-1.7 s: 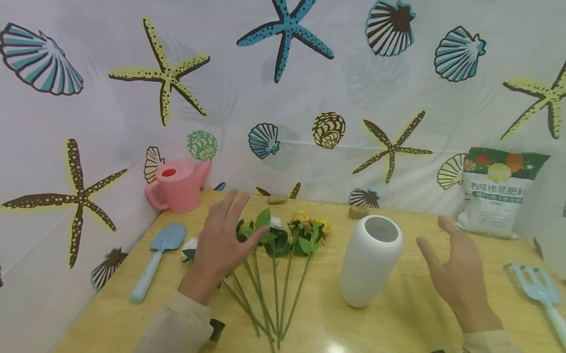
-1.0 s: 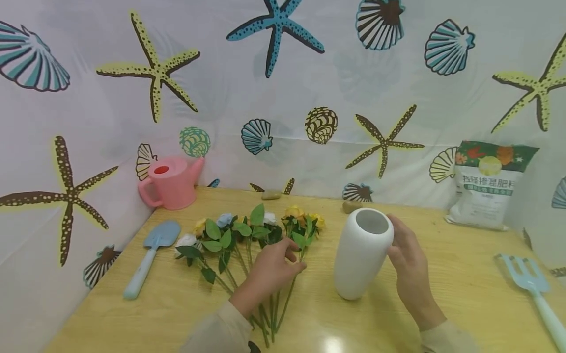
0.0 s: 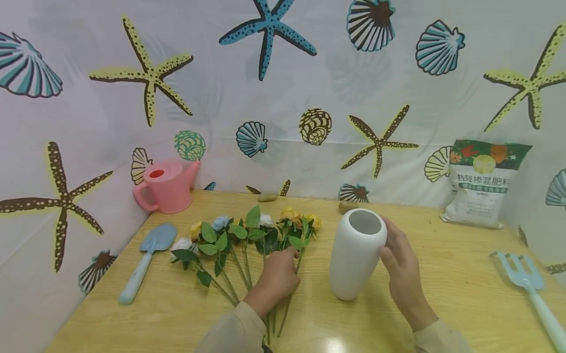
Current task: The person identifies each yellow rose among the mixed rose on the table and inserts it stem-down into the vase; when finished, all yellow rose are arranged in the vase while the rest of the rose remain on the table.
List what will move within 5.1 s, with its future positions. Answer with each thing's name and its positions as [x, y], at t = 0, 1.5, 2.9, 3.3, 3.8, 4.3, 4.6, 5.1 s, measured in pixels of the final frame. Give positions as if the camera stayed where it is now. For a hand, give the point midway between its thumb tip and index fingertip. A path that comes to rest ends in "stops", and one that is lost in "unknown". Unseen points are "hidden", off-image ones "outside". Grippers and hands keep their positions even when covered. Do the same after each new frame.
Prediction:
yellow rose: [301, 254] [270, 152] [326, 168] [327, 167] [361, 198] [360, 202] stops
left hand: [288, 260] [285, 172] [329, 185] [329, 179] [345, 196] [345, 198] [328, 203] [282, 224]

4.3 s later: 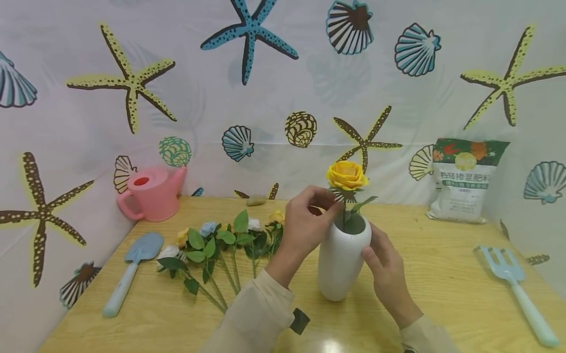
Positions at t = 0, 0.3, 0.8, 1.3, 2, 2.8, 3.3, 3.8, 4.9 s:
yellow rose: [273, 238] [273, 238] [273, 238] [273, 238] [267, 244] [241, 198] [251, 162] [276, 153] [329, 196]
left hand: [329, 200] [313, 205] [269, 227] [267, 254] [268, 251] [249, 201] [261, 172] [285, 167] [310, 188]

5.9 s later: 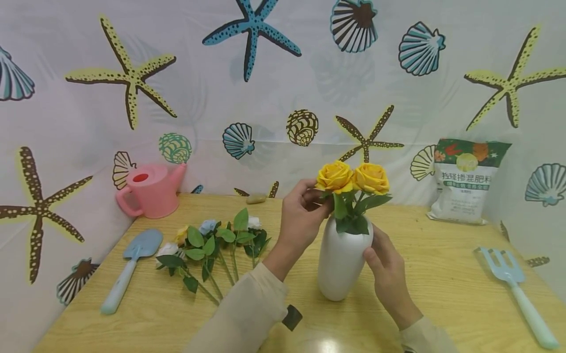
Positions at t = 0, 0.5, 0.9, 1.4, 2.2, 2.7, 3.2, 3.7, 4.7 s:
yellow rose: [233, 248] [233, 248] [233, 248] [233, 248] [233, 243] [234, 202] [233, 156] [244, 151] [299, 176]
left hand: [322, 191] [290, 206] [246, 229] [231, 252] [236, 245] [237, 204] [253, 170] [261, 167] [305, 194]

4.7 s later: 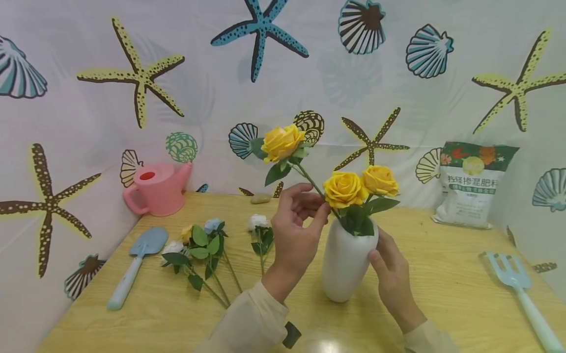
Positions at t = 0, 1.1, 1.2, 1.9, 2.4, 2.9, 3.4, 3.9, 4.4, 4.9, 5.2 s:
yellow rose: [307, 176] [317, 178] [320, 179] [331, 177] [337, 181] [343, 178] stops
yellow rose: [208, 259] [208, 259] [208, 259] [208, 259] [208, 259] [208, 259] [208, 259] [208, 259] [208, 259] [208, 259] [196, 247]
left hand: [312, 194] [313, 186] [316, 187] [321, 185] [323, 183] [329, 191] [322, 199] [276, 202] [223, 213] [213, 244] [216, 255]

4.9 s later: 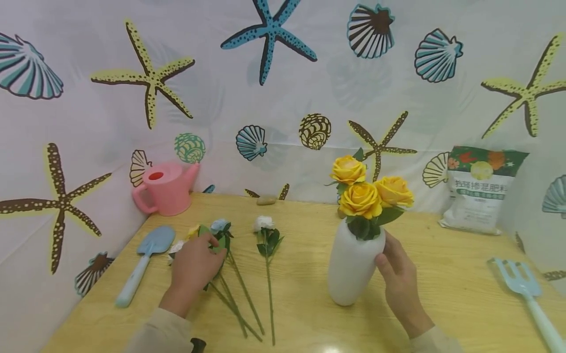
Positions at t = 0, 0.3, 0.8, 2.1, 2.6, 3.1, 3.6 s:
yellow rose: [210, 244] [211, 247] [214, 250] [269, 167] [281, 136] [297, 155] [317, 186]
left hand: [219, 244] [222, 255] [220, 263] [278, 189] [296, 163] [311, 183] [323, 204]

